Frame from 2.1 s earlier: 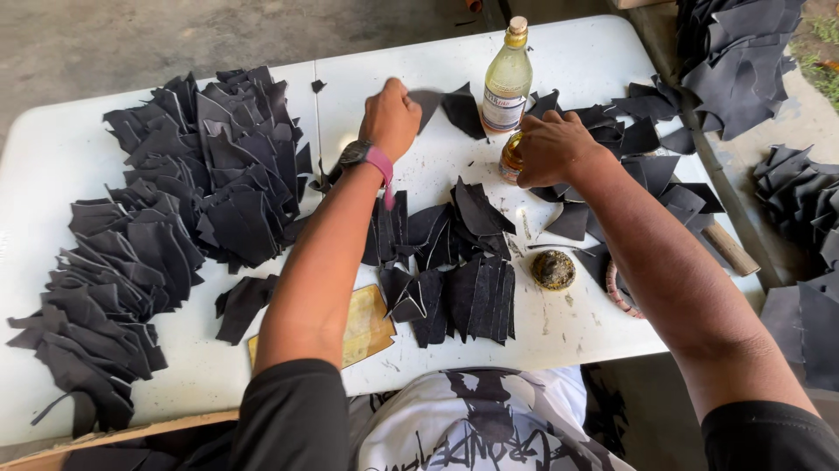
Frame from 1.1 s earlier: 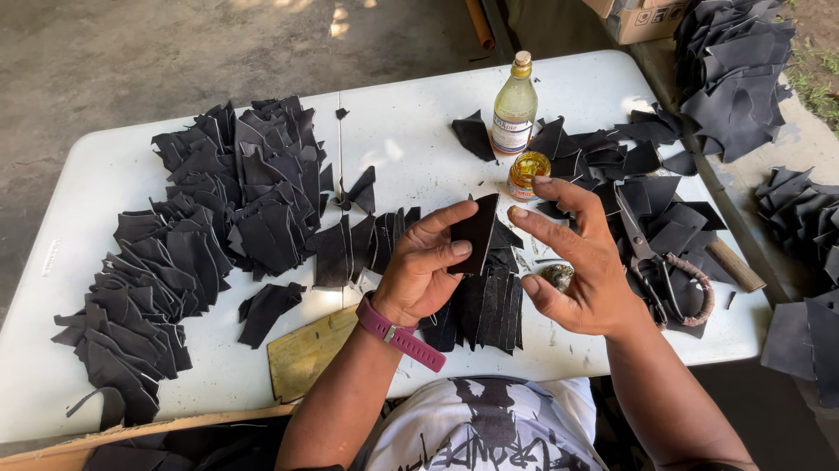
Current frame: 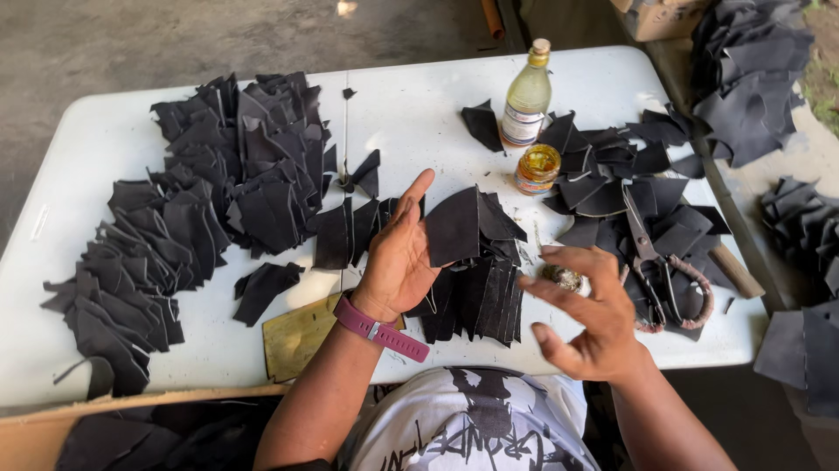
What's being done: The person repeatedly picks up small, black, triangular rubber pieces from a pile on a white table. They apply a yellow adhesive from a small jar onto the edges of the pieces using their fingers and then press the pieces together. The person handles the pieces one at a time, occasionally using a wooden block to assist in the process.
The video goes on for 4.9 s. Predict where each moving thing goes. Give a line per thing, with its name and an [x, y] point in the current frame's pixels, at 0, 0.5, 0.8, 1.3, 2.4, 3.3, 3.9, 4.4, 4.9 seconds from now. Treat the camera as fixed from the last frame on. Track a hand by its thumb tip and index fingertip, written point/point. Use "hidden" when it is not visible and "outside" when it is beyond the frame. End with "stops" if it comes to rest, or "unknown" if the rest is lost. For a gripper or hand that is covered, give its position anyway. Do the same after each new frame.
black rubber piece: [454, 226] [458, 239] [462, 240] [445, 236] [479, 220] stops
black triangular rubber piece: [481, 124] [481, 124] [481, 124] [481, 124] [481, 124] [487, 128] [465, 177] [381, 295] [345, 307]
left hand: [408, 204]/[432, 174] [456, 257]/[444, 193] [460, 254]/[457, 202] [431, 233]/[437, 215] [445, 233]/[471, 223] [479, 119]/[464, 115] [449, 155]/[457, 152] [359, 288]/[354, 282] [327, 306]/[317, 294]
right hand: [535, 327]/[527, 285] [528, 310]/[526, 257] [494, 334]/[479, 285] [582, 281]/[588, 234] [574, 211]/[585, 176] [544, 187]/[543, 172] [508, 164]/[551, 82] [401, 266]/[383, 208] [384, 338]/[350, 267]

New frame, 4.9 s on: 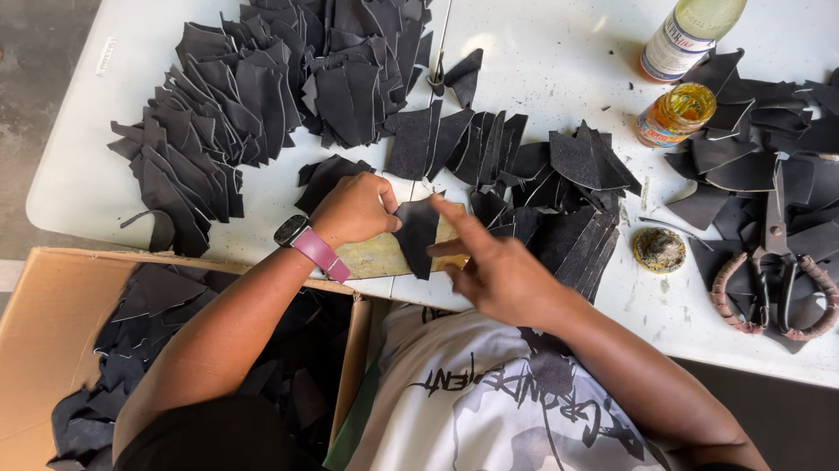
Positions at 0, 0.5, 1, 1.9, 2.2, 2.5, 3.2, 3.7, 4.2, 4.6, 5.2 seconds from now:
black triangular rubber piece: [417, 232] [418, 237] [500, 157] [536, 145] [544, 151] [548, 147] [544, 158] [533, 169] [540, 155] [543, 158] [533, 159]
flat yellowish wooden block: [384, 251] [384, 254] [455, 184] [488, 170] [493, 173] [496, 171] [492, 190] [495, 193] [509, 170] stops
left hand: [397, 226]/[388, 212] [399, 241]/[381, 216] [462, 161]/[458, 138] [508, 124]/[508, 112] [514, 85]/[523, 91] [515, 147]/[510, 108] [516, 135]/[513, 126] [512, 131]/[504, 127] [514, 147]/[528, 83] [512, 151]/[535, 81] [510, 172]/[515, 121]
right hand: [460, 272]/[443, 190] [459, 298]/[447, 209] [511, 163]/[601, 57] [540, 164]/[627, 47] [545, 165]/[640, 46] [548, 162]/[642, 48] [549, 168]/[615, 64] [576, 144]/[619, 69] [554, 156]/[650, 50] [558, 157]/[640, 57] [547, 161]/[629, 62]

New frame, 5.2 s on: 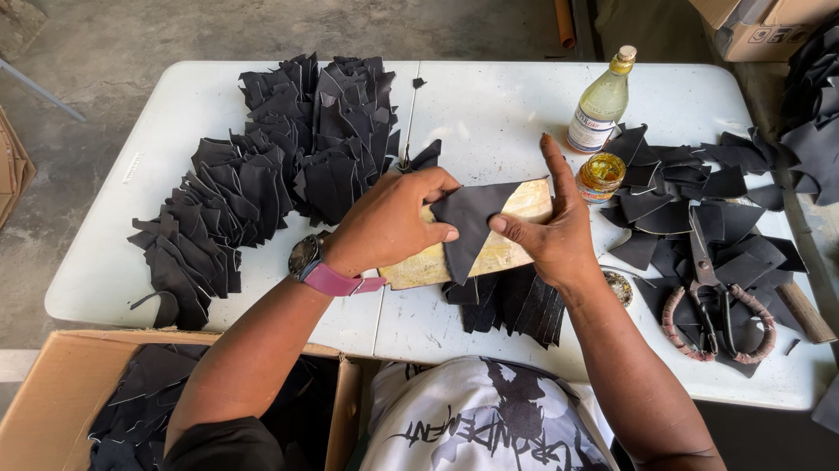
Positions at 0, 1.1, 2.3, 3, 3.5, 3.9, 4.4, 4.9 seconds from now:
black triangular rubber piece: [468, 224] [421, 206] [388, 239] hidden hidden hidden hidden hidden
small bunch of black rubber pieces: hidden [309, 255] [309, 255] [321, 256] [320, 263] [491, 122] [491, 118] [496, 108]
flat yellowish wooden block: [459, 235] [425, 299] [433, 291] stops
left hand: [457, 235]/[457, 193] [406, 210]/[397, 173] [386, 242]/[385, 211] [322, 259]/[309, 242] [334, 255]/[314, 257] [483, 119]/[462, 142] [492, 104]/[480, 98] [485, 123]/[479, 97]
right hand: [489, 223]/[545, 141] [449, 273]/[477, 201] [518, 269]/[535, 204] [540, 249]/[561, 191] [548, 250]/[571, 189] [620, 230]/[663, 173] [671, 225]/[713, 178] [670, 224]/[714, 178]

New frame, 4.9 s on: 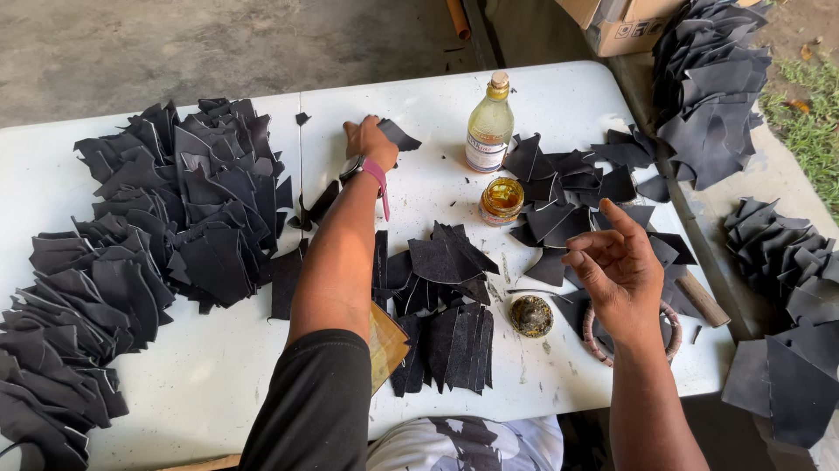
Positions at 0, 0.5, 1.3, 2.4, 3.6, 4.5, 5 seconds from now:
small bunch of black rubber pieces: [395, 136] [373, 172] [225, 372] stops
small jar of yellow adhesive: [501, 201] [501, 201] [503, 188] [448, 458] [355, 401] [365, 374] [352, 354]
glue-crusted round jar lid: [531, 315] [537, 301] [513, 172] [471, 461] [385, 410] [383, 360] [356, 325]
left hand: [388, 150]/[377, 122] [373, 182]/[375, 152] [201, 342]/[174, 298] [409, 425]/[473, 390] [342, 416]/[365, 356] [367, 388]/[382, 343] [346, 379]/[352, 323]
right hand: [571, 255]/[603, 205] [539, 338]/[532, 286] [498, 207]/[506, 166] outside/[478, 468] [408, 463]/[421, 425] [404, 415]/[406, 380] [391, 388]/[388, 327]

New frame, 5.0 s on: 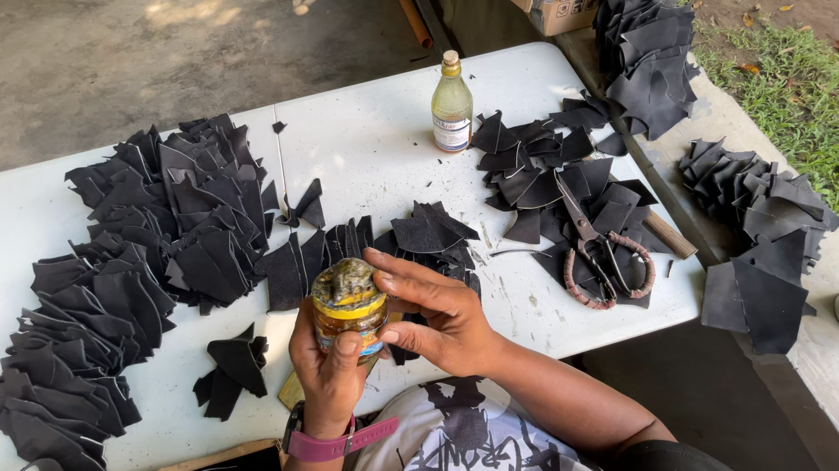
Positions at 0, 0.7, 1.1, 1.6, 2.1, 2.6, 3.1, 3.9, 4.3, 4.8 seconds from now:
small bunch of black rubber pieces: [232, 370] [232, 370] [232, 370] [232, 370] [232, 370] [232, 370] [232, 370] [232, 370] [223, 345] [288, 261]
flat yellowish wooden block: [304, 379] [304, 379] [304, 379] [304, 379] [304, 379] [344, 332] [347, 347] [460, 373] [487, 300] [513, 252]
small jar of yellow adhesive: [349, 321] [404, 356] [407, 330] [391, 290] [431, 160] [412, 161] stops
glue-crusted round jar lid: [347, 287] [421, 339] [411, 308] [399, 264] [432, 147] [410, 153] stops
left hand: [345, 338]/[345, 295] [426, 391]/[414, 319] [435, 356]/[418, 310] [429, 327]/[404, 287] [370, 293]/[318, 240] [365, 378]/[318, 308] [359, 412]/[329, 329] [388, 370]/[361, 305] [241, 363]/[219, 334] [284, 280]/[279, 246]
right hand: [388, 339]/[377, 280] [395, 360]/[371, 319] [444, 338]/[428, 281] [457, 382]/[486, 326] [414, 176]/[435, 96] [391, 187]/[411, 105] [468, 294]/[487, 224] [543, 401]/[492, 301] [565, 354]/[534, 245] [560, 316]/[563, 216]

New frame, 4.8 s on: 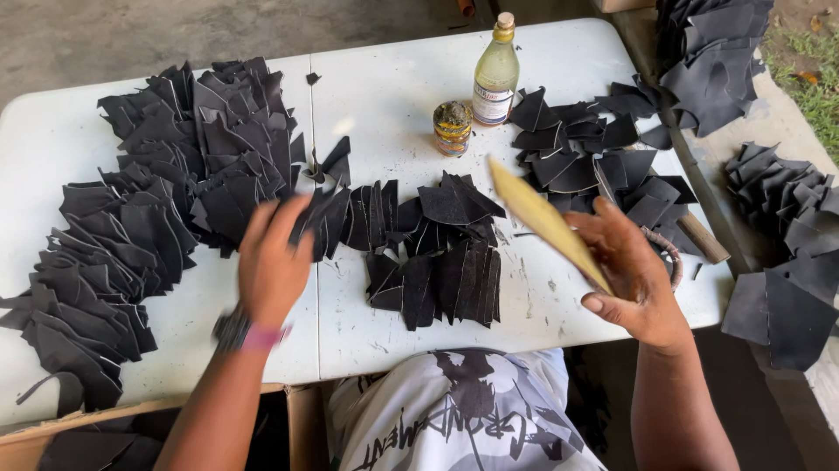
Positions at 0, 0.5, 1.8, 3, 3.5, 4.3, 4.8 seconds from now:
small bunch of black rubber pieces: [312, 216] [364, 92] [351, 112] stops
flat yellowish wooden block: [551, 230] [570, 178] [579, 221] stops
left hand: [306, 235]/[304, 200] [412, 127]/[370, 67] [290, 224]/[338, 123] [384, 191]/[401, 123] [411, 178]/[380, 120] [291, 174]/[334, 88] [256, 217]/[307, 82]
right hand: [586, 303]/[603, 202] [565, 251]/[620, 178] [418, 341]/[391, 266] [441, 227]/[434, 224] [453, 254]/[428, 209] [412, 321]/[399, 240] [480, 290]/[398, 242]

